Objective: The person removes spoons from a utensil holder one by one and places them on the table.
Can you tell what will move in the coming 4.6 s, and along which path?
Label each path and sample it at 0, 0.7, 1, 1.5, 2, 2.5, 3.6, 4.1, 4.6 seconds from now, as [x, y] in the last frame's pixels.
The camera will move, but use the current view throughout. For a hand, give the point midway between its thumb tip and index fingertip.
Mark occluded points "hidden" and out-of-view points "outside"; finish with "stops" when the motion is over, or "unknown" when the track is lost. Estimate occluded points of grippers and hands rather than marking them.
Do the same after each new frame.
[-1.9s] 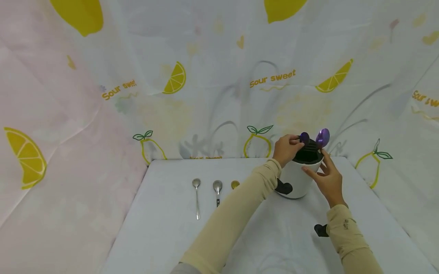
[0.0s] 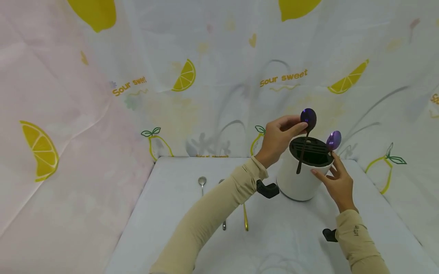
slim dark purple spoon: [305, 139] [268, 170] [253, 183] [236, 194] [250, 186] [224, 188] [192, 190] [188, 192] [187, 190]
left hand: [302, 123] [258, 156] [238, 168] [212, 179] [182, 185] [167, 186] [169, 180] stops

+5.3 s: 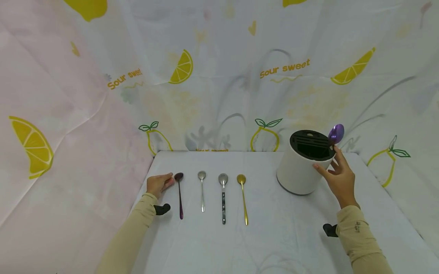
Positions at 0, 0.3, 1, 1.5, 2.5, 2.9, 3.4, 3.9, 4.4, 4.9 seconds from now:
left hand: [167, 176] [168, 169] [197, 148] [224, 139] [272, 125] [285, 125] [306, 129] [318, 131] [329, 136] [332, 141]

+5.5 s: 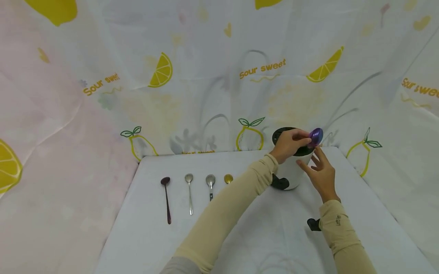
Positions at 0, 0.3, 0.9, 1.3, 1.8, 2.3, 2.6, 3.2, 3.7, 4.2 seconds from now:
ornate iridescent purple spoon: [312, 145] [305, 144] [301, 145] [303, 140] [301, 129] [292, 124] [283, 129] [274, 133] [268, 137] [264, 144]
left hand: [309, 139] [301, 138] [295, 137] [300, 127] [295, 116] [286, 112] [277, 116] [267, 120] [261, 123] [258, 129]

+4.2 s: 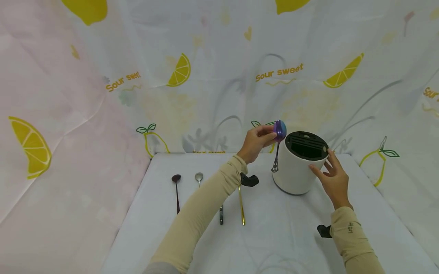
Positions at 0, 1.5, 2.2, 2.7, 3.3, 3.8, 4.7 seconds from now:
ornate iridescent purple spoon: [278, 146] [271, 163] [268, 169] [267, 173] [263, 177] [262, 180] [260, 188]
left hand: [273, 132] [265, 147] [262, 152] [260, 155] [256, 160] [254, 163] [251, 170]

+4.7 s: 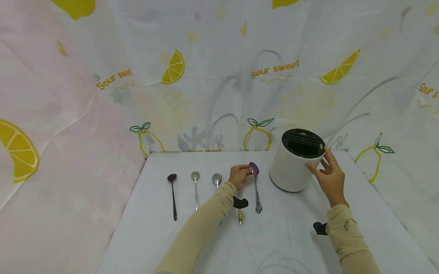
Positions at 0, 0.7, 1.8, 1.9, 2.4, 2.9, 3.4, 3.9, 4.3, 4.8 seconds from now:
ornate iridescent purple spoon: [257, 186] [256, 191] [258, 195] [258, 196] stops
left hand: [248, 168] [248, 173] [250, 176] [251, 176] [251, 177] [251, 178] [250, 180] unknown

